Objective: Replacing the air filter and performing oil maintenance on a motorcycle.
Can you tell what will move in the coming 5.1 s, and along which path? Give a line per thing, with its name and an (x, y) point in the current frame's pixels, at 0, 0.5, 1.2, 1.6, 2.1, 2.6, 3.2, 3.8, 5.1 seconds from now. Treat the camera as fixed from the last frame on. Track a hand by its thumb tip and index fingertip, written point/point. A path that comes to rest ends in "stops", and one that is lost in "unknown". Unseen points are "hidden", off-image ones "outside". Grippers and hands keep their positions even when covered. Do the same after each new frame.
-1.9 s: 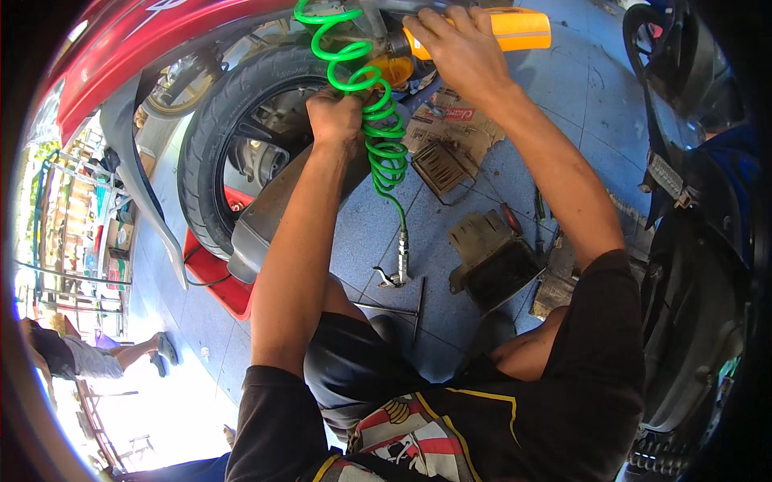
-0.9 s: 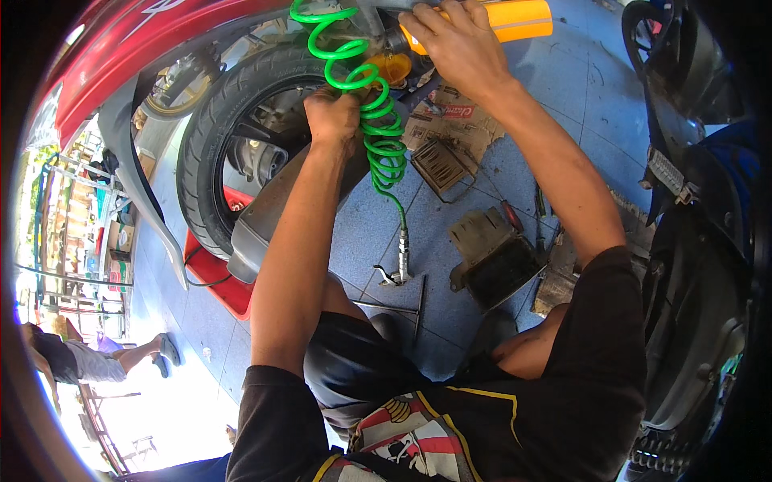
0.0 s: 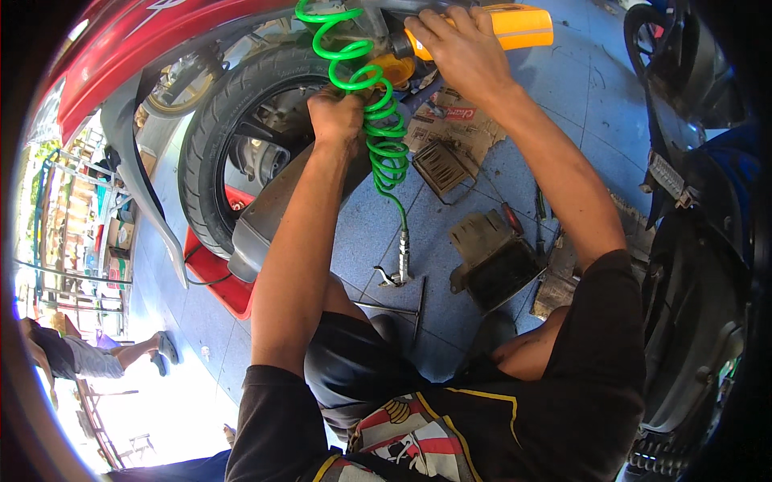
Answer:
yellow oil bottle: (482, 31) (482, 26) (481, 28) (480, 25) (482, 17) (476, 38) (446, 64) (425, 42) (479, 36)
left hand: (373, 88)/(368, 78) (374, 80)/(369, 77) (374, 87)/(370, 77) (375, 83)/(371, 78) (375, 83)/(369, 79) (374, 84)/(368, 77) (363, 84)/(357, 74) (347, 76)/(344, 66) (374, 85)/(371, 80)
right hand: (436, 41)/(419, 20) (435, 42)/(418, 19) (434, 40)/(416, 19) (434, 40)/(417, 20) (436, 33)/(417, 9) (434, 36)/(416, 7) (439, 55)/(437, 14) (434, 48)/(432, 28) (437, 55)/(412, 30)

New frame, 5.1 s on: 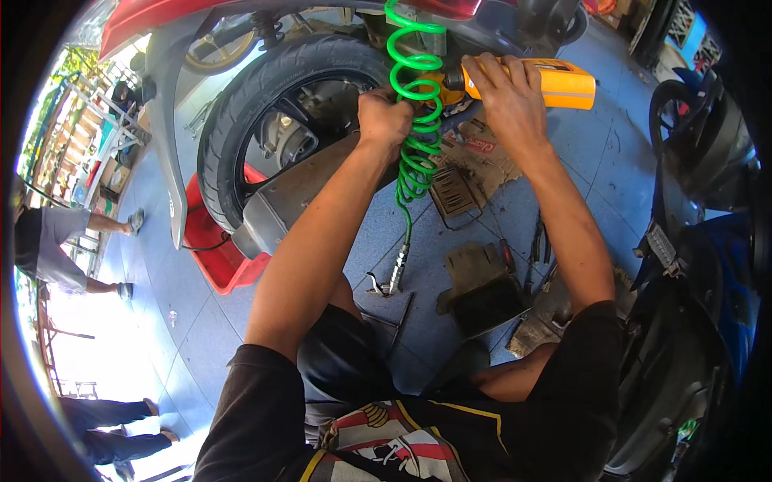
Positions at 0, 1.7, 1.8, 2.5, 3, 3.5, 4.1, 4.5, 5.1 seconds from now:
yellow oil bottle: (531, 82) (516, 51) (517, 53) (514, 41) (516, 43) (516, 28) (515, 22) (503, 26) (505, 25)
right hand: (487, 88)/(472, 59) (474, 85)/(457, 64) (473, 87)/(457, 67) (468, 84)/(452, 68) (467, 81)/(453, 66) (466, 62)/(451, 47) (464, 59)/(450, 45) (456, 78)/(444, 67) (458, 78)/(448, 68)

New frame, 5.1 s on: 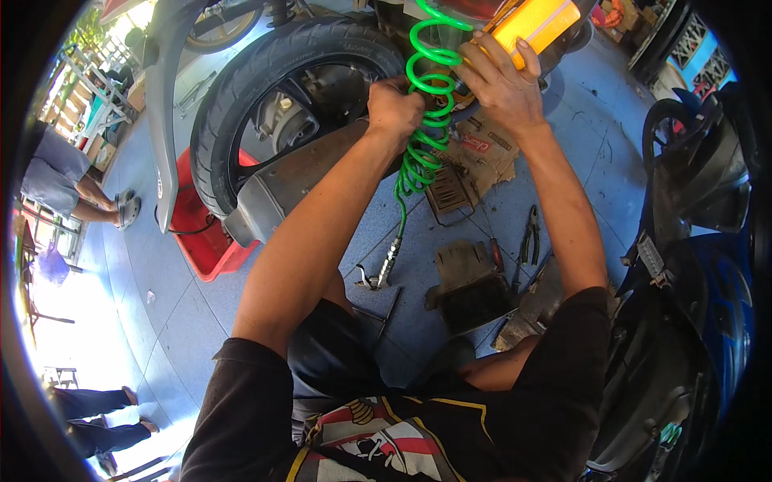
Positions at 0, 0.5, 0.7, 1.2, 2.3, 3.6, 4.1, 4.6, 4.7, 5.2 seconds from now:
yellow oil bottle: (525, 30) (532, 34) (531, 35) (529, 37) (534, 51) (527, 100) (532, 162) (514, 161) (510, 160) (507, 160)
left hand: (430, 98)/(424, 85) (430, 100)/(423, 85) (431, 100)/(423, 85) (431, 98)/(424, 84) (430, 98)/(425, 86) (433, 101)/(430, 83) (413, 75)/(420, 82) (410, 89)/(409, 84) (408, 85)/(408, 80) (406, 79)/(407, 68)
right hand: (471, 76)/(463, 65) (475, 74)/(465, 63) (477, 75)/(465, 64) (477, 76)/(466, 64) (484, 78)/(473, 65) (513, 118)/(510, 69) (498, 145)/(500, 122) (478, 145)/(483, 129) stops

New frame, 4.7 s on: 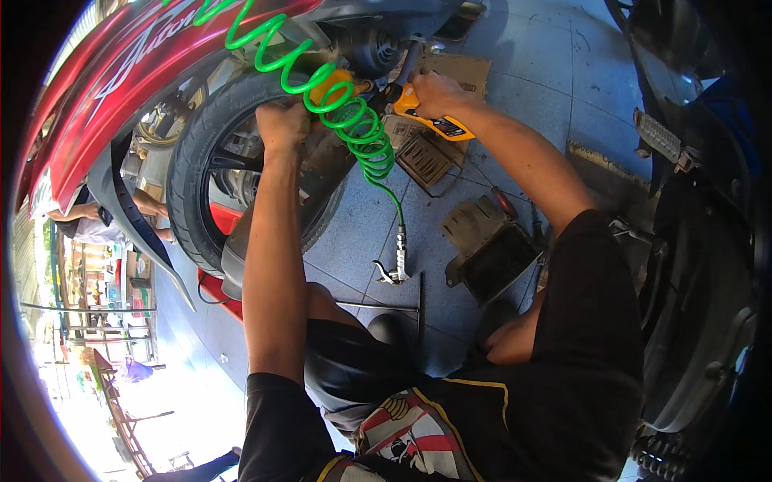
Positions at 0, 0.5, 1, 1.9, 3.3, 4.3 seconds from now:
yellow oil bottle: (432, 112) (432, 113) (428, 113) (427, 115) (551, 106) (547, 110)
yellow funnel: (333, 87) (333, 87) (333, 87) (333, 87) (580, 47) (558, 39)
green coiled air hose with blow gun: (345, 112) (345, 112) (345, 112) (345, 112) (336, 135) (250, 196)
left hand: (312, 99)/(312, 94) (302, 98)/(300, 88) (303, 99)/(306, 95) (295, 105)/(300, 97) (281, 108)/(317, 82) (213, 148)/(225, 129)
right hand: (422, 109)/(421, 89) (421, 109)/(419, 91) (417, 109)/(418, 91) (417, 112)/(418, 94) (557, 105)/(572, 85) (446, 138)/(452, 130)

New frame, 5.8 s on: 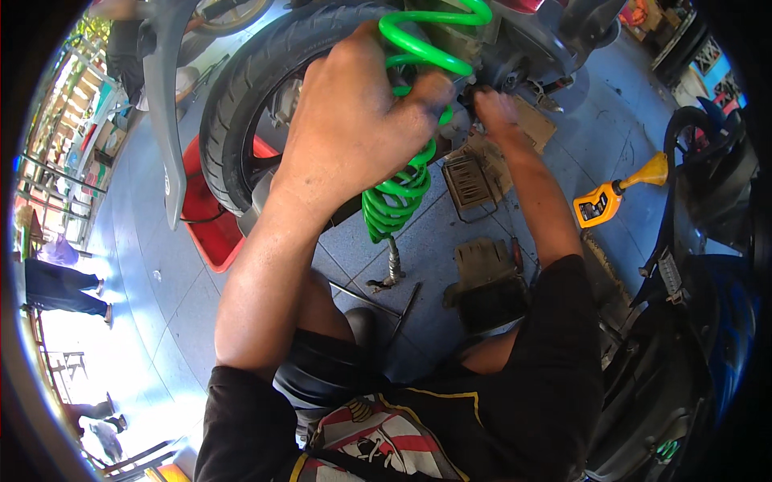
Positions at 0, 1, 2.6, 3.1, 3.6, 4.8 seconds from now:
green coiled air hose with blow gun: (408, 163) (410, 160) (416, 165) (401, 177) hidden (415, 153)
left hand: (430, 77)/(413, 52) (428, 83)/(411, 50) (441, 88)/(425, 71) (475, 75)/(448, 58) unknown
right hand: (480, 102)/(479, 100) (479, 101)/(478, 93) (480, 105)/(475, 99) (500, 147)/(506, 139) (559, 254)/(565, 257) (511, 136)/(518, 128)

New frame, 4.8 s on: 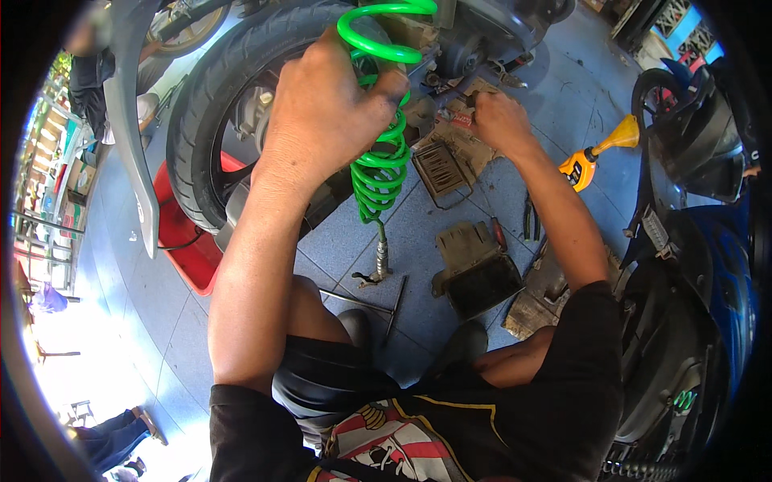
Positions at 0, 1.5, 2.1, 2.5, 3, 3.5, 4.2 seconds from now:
green coiled air hose with blow gun: (384, 145) (391, 144) (384, 142) (390, 144) (381, 140) (391, 146) (401, 127)
left hand: (394, 75)/(367, 49) (398, 79)/(375, 55) (394, 77)/(364, 54) (402, 79)/(361, 52) (393, 74)/(361, 50) (397, 77)/(374, 54) (415, 71)/(364, 48)
right hand: (477, 117)/(483, 110) (470, 80)/(478, 67) (462, 97)/(464, 78) (456, 94)/(464, 76) (460, 85)/(469, 71) (457, 100)/(465, 84) (477, 85)/(490, 77)

